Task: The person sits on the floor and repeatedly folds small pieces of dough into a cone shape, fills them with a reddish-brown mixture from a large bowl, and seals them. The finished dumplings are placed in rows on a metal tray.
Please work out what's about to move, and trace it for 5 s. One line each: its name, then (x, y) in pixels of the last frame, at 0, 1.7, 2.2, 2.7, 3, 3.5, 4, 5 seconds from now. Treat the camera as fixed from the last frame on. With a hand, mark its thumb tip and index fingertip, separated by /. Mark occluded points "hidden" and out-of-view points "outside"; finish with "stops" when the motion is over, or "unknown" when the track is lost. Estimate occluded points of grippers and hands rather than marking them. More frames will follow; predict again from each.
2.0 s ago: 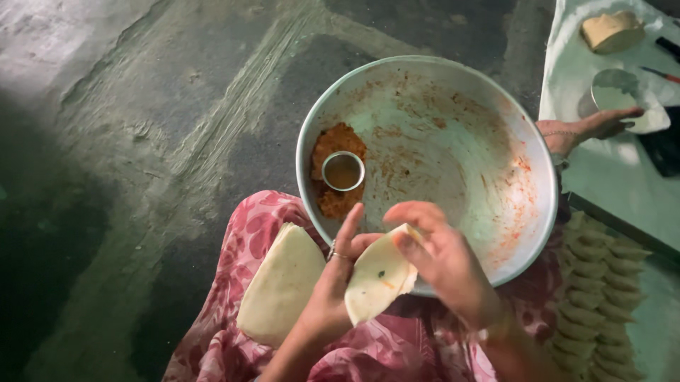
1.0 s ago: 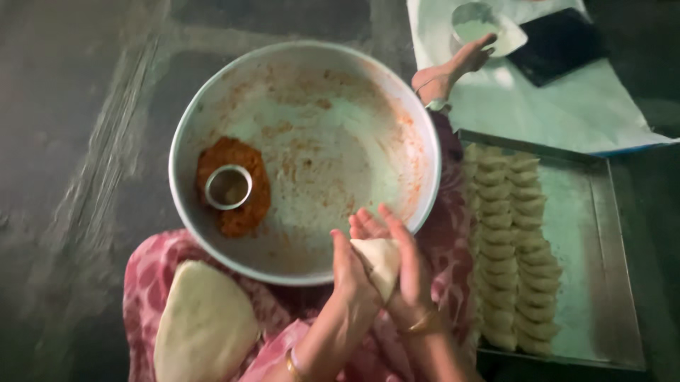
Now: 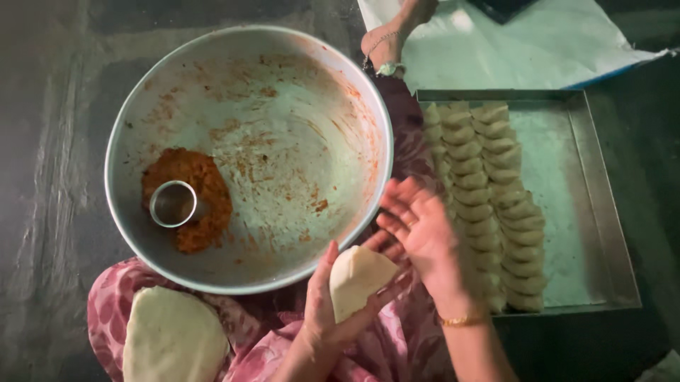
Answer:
folded dough dumpling: (358, 278) (568, 246) (551, 276) hidden hidden hidden hidden hidden
pale dough wrapper: (173, 337) (173, 337) (173, 337) (173, 337) (173, 337) (159, 367) (90, 373) (143, 299)
right hand: (431, 221)/(408, 178) (555, 256)/(558, 244) (561, 231)/(563, 226) (312, 210)/(302, 192) (223, 268)/(219, 248) outside/(74, 370) outside (1, 343)/outside

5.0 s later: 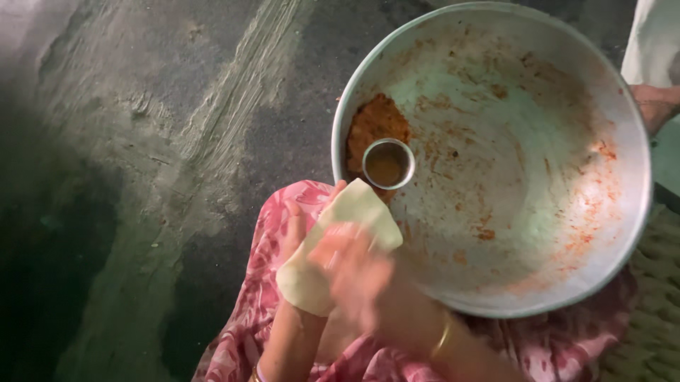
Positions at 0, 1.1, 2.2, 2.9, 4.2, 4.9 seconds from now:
pale dough wrapper: (338, 242) (446, 329) (439, 306) (423, 258) (365, 248) (425, 279)
left hand: (285, 207)/(345, 188) (365, 311)/(385, 286) (449, 298)/(462, 247) (468, 331)/(464, 282) (395, 247)/(383, 232) (456, 307)/(405, 258)
right hand: (338, 262)/(329, 239) outside (478, 344)/(475, 320) (506, 365)/(463, 345) (402, 220)/(393, 202) (473, 352)/(432, 317)

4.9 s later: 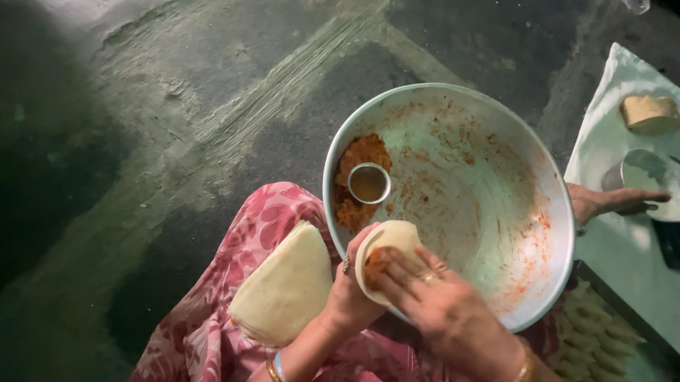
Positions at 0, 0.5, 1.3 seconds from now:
pale dough wrapper: (387, 260) (412, 308) (327, 239)
left hand: (407, 285)/(375, 228) (401, 343)/(414, 275) (350, 248)/(342, 213)
right hand: (413, 300)/(387, 264) (408, 365)/(408, 340) (400, 215)/(413, 194)

